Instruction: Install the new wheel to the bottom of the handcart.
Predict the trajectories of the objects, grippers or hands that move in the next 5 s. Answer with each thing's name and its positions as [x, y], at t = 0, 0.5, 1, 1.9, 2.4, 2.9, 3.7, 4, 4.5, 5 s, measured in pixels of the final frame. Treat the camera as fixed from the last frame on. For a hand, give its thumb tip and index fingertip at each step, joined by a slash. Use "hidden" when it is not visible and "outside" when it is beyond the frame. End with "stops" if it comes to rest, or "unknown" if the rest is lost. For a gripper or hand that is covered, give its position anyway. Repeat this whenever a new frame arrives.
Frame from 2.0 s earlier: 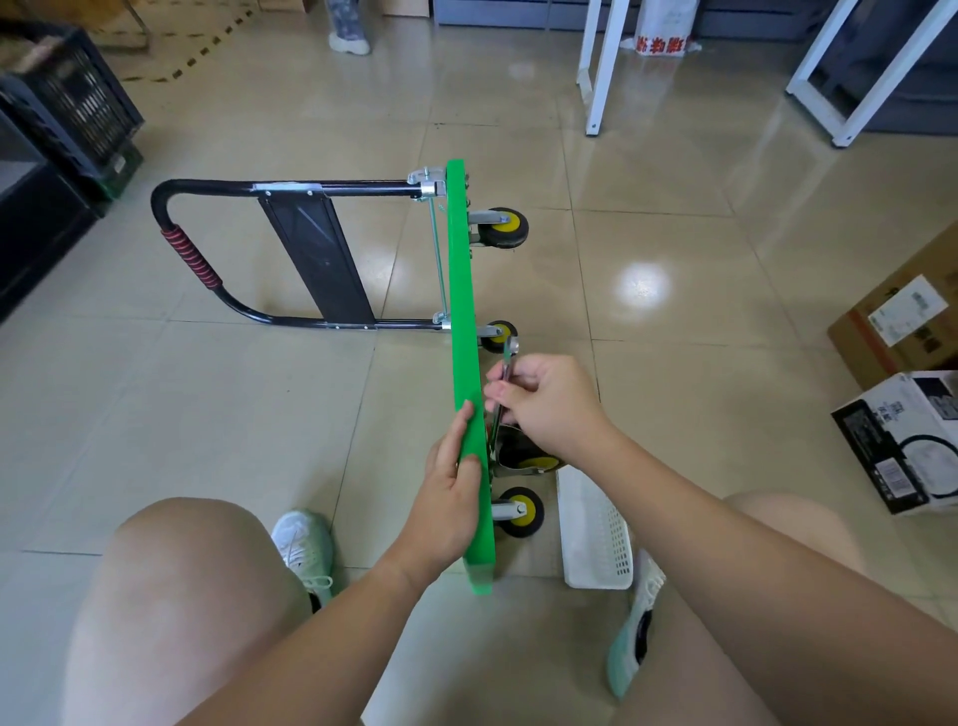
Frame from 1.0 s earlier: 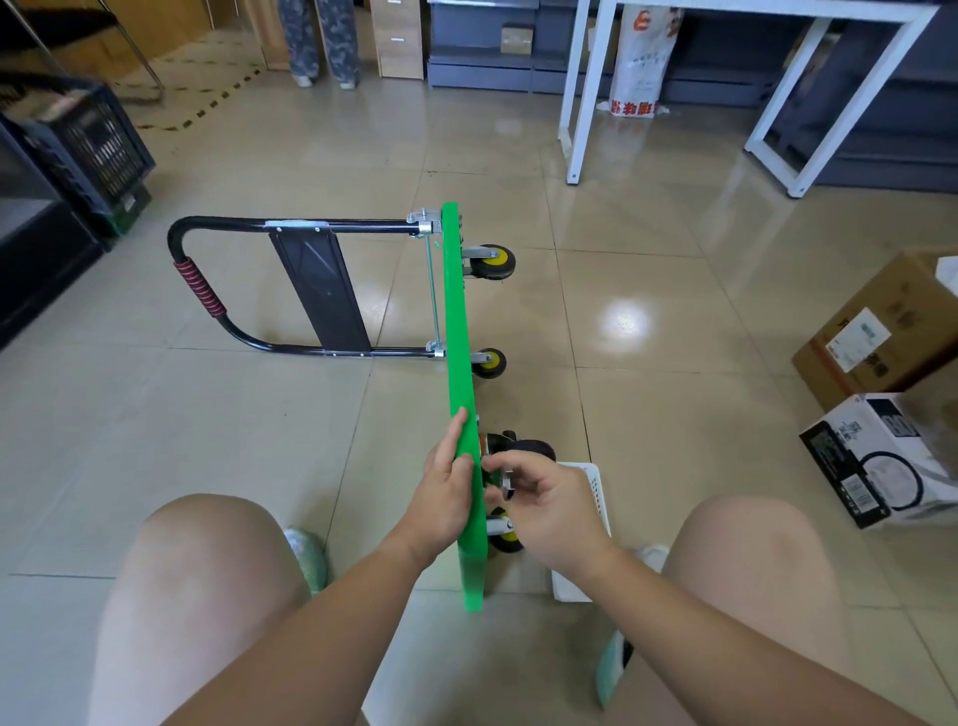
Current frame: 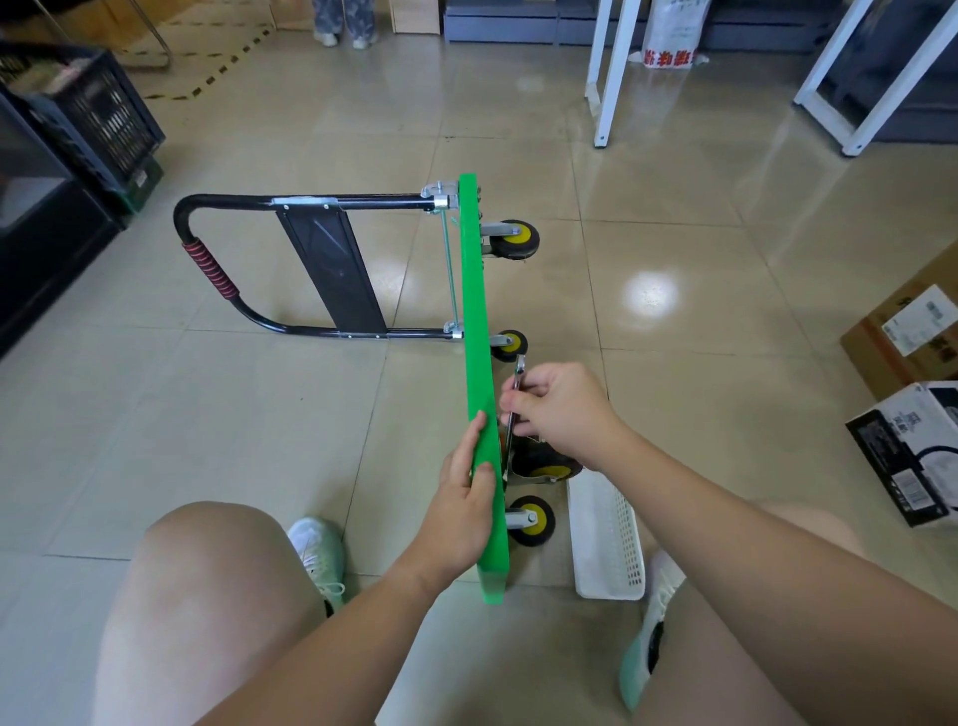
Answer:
silver combination wrench: [515, 407] [554, 481] [530, 481] [554, 421] [534, 498] [512, 403] [539, 503] [522, 445] [517, 407] [544, 517]
right hand: [501, 397]/[498, 394] [540, 495]/[534, 475] [524, 487]/[504, 481] [539, 432]/[537, 421] [523, 503]/[507, 487] [500, 399]/[498, 389] [525, 512]/[510, 492] [507, 461]/[501, 447] [503, 411]/[502, 403] [528, 522]/[517, 500]

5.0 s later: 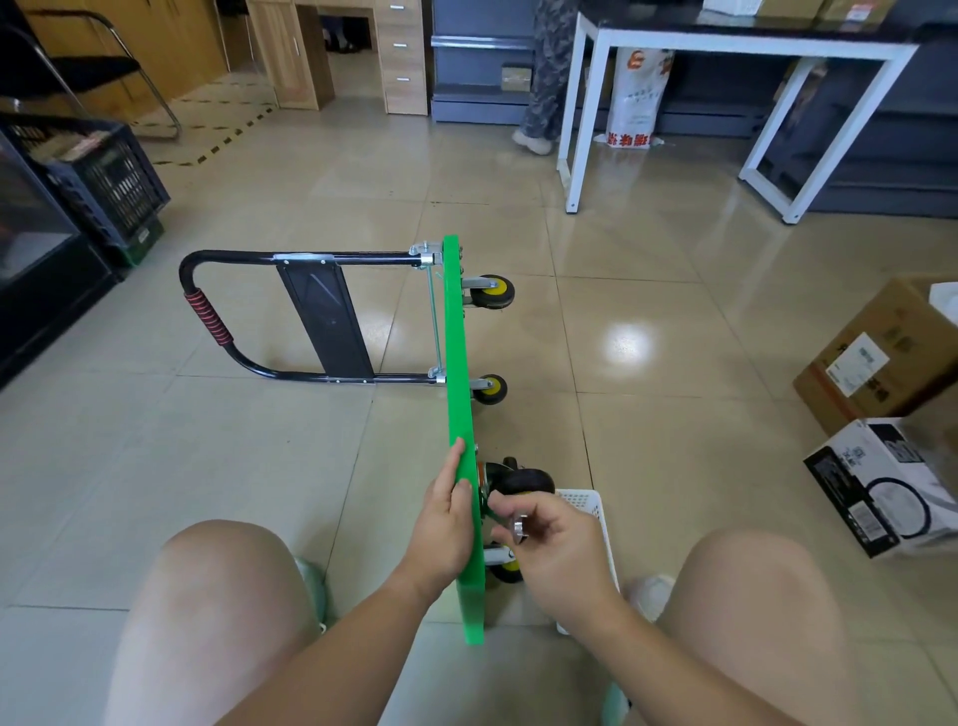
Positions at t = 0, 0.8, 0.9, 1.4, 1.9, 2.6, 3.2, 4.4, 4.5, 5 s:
silver combination wrench: [515, 525] [493, 425] [510, 436] [506, 520] [481, 433] [509, 522] [481, 429] [497, 496] [498, 516] [484, 430]
right hand: [502, 533]/[491, 509] [484, 430]/[482, 418] [498, 450]/[495, 437] [499, 529]/[484, 507] [469, 437]/[469, 422] [500, 530]/[486, 508] [470, 431]/[470, 424] [505, 495]/[476, 487] [509, 512]/[476, 491] [472, 430]/[469, 421]

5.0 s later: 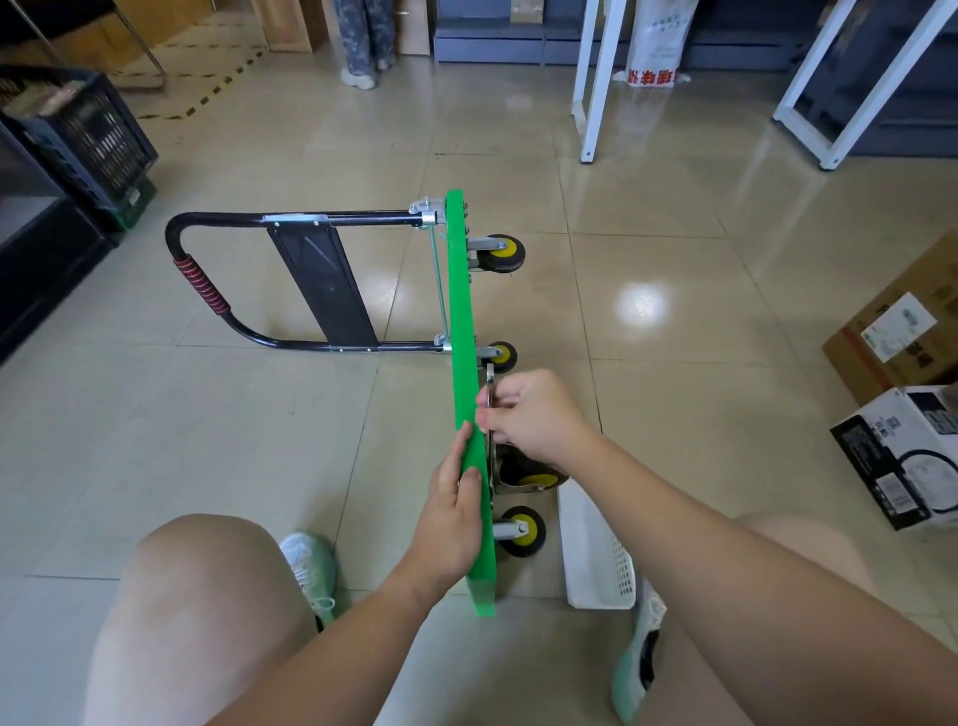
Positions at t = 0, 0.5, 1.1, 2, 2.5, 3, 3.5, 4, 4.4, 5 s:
silver combination wrench: [491, 413] [530, 502] [494, 417] [520, 514] [497, 455] [496, 424] [499, 406] [497, 396] [513, 399] [552, 518]
left hand: [466, 468]/[465, 426] [470, 463]/[467, 420] [465, 468]/[463, 425] [467, 466]/[467, 422] [473, 462]/[468, 427] [476, 462]/[468, 423] [483, 448]/[475, 406] [482, 449]/[471, 409] [479, 450]/[473, 412] [477, 438]/[469, 401]
right hand: [478, 413]/[474, 404] [518, 512]/[502, 496] [478, 418]/[475, 404] [513, 511]/[492, 491] [488, 461]/[477, 455] [480, 436]/[469, 427] [482, 415]/[477, 397] [485, 389]/[479, 396] [502, 379]/[528, 395] [585, 550]/[564, 548]

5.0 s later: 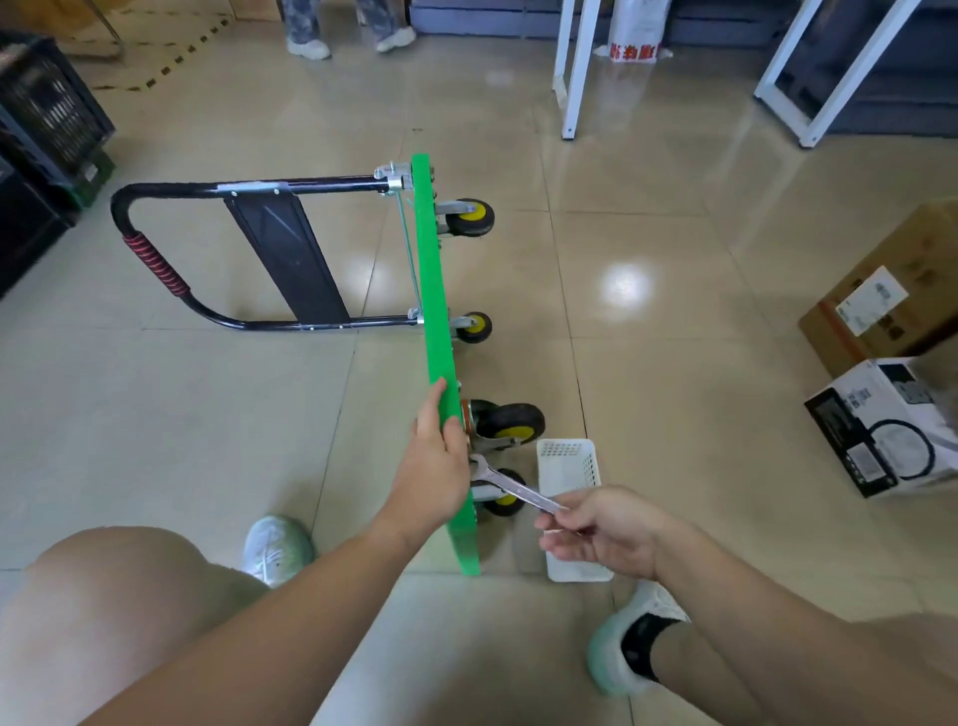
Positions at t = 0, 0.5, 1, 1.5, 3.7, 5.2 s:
silver combination wrench: [527, 494] [510, 498] [500, 487] [487, 488] [469, 487] [474, 474]
right hand: [561, 525]/[539, 523] [517, 511]/[518, 517] [507, 500]/[510, 507] [490, 493]/[481, 499] [475, 499]/[469, 486] [477, 480]/[473, 467]

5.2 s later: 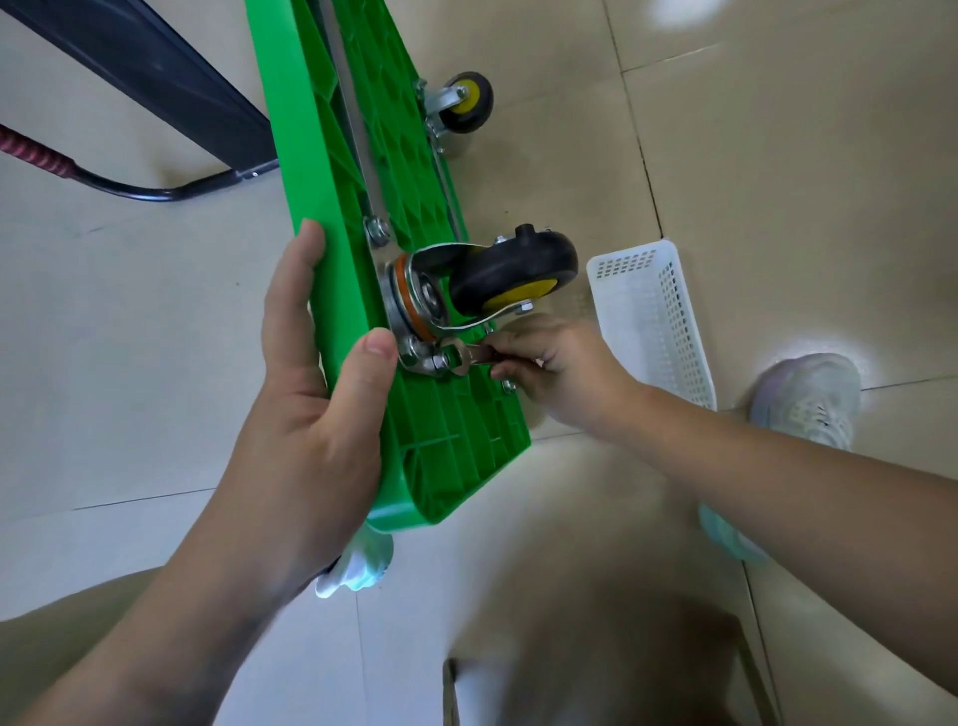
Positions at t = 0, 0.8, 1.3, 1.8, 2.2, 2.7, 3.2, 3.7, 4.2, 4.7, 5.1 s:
silver combination wrench: [485, 355] [481, 360] [531, 385] [516, 376] [493, 359] [481, 372] [508, 448] [512, 364] [478, 343] [467, 344] [455, 404]
left hand: [373, 339]/[311, 209] [372, 337]/[316, 217] [379, 332]/[316, 204] [381, 329]/[314, 194] [381, 333]/[319, 198] [378, 334]/[315, 198] [382, 310]/[298, 188] [376, 329]/[312, 194] unknown
right hand: [491, 363]/[481, 344] [484, 371]/[473, 351] [528, 407]/[532, 418] [530, 393]/[502, 368] [512, 365]/[492, 342] [493, 383]/[474, 358] [483, 449]/[487, 452] [522, 382]/[505, 360] [500, 338]/[475, 320] [504, 341]/[465, 319] [487, 406]/[454, 382]

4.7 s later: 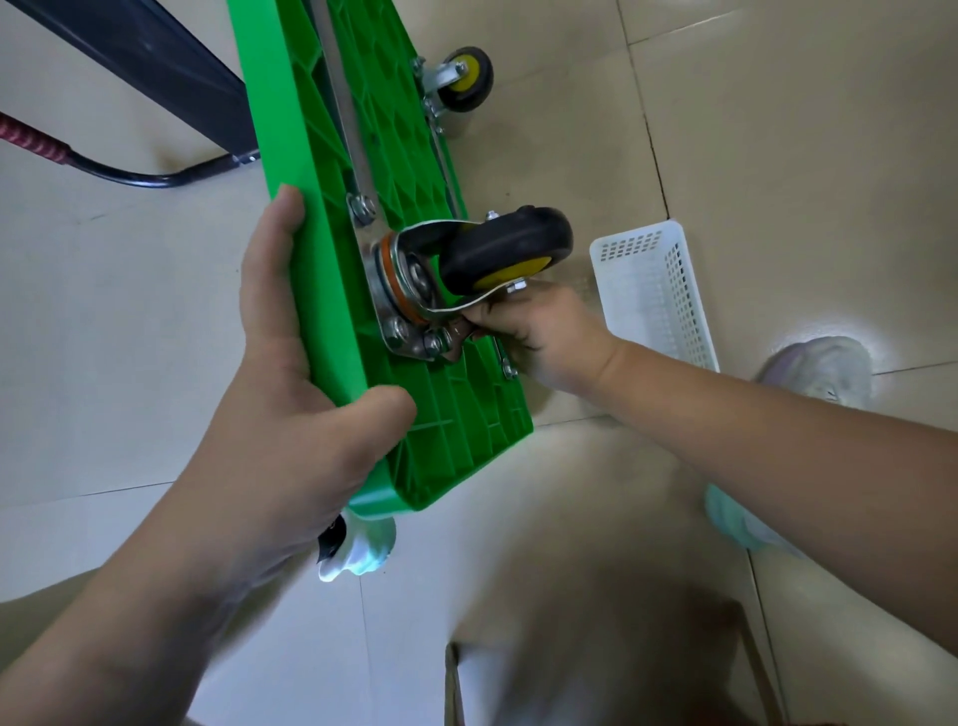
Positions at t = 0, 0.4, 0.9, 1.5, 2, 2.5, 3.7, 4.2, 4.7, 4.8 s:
silver combination wrench: [464, 328] [452, 389] [469, 414] [451, 415] [398, 425] [527, 400] [454, 384] [453, 410] [456, 410] [460, 421]
left hand: [416, 399]/[305, 174] [342, 500]/[251, 257] [356, 477]/[251, 280] [391, 422]/[397, 430] [332, 369]/[362, 403] [308, 387]/[238, 258] [300, 408]/[264, 274] [294, 402]/[258, 269] [287, 402]/[253, 262] [288, 400]/[254, 260]
right hand: [503, 325]/[462, 302] [485, 391]/[451, 367] [478, 433]/[462, 413] [436, 448]/[441, 441] [409, 472]/[398, 450] [564, 419]/[545, 416] [490, 377]/[474, 362] [470, 429]/[453, 411] [495, 419]/[489, 413] [498, 428]/[490, 421]

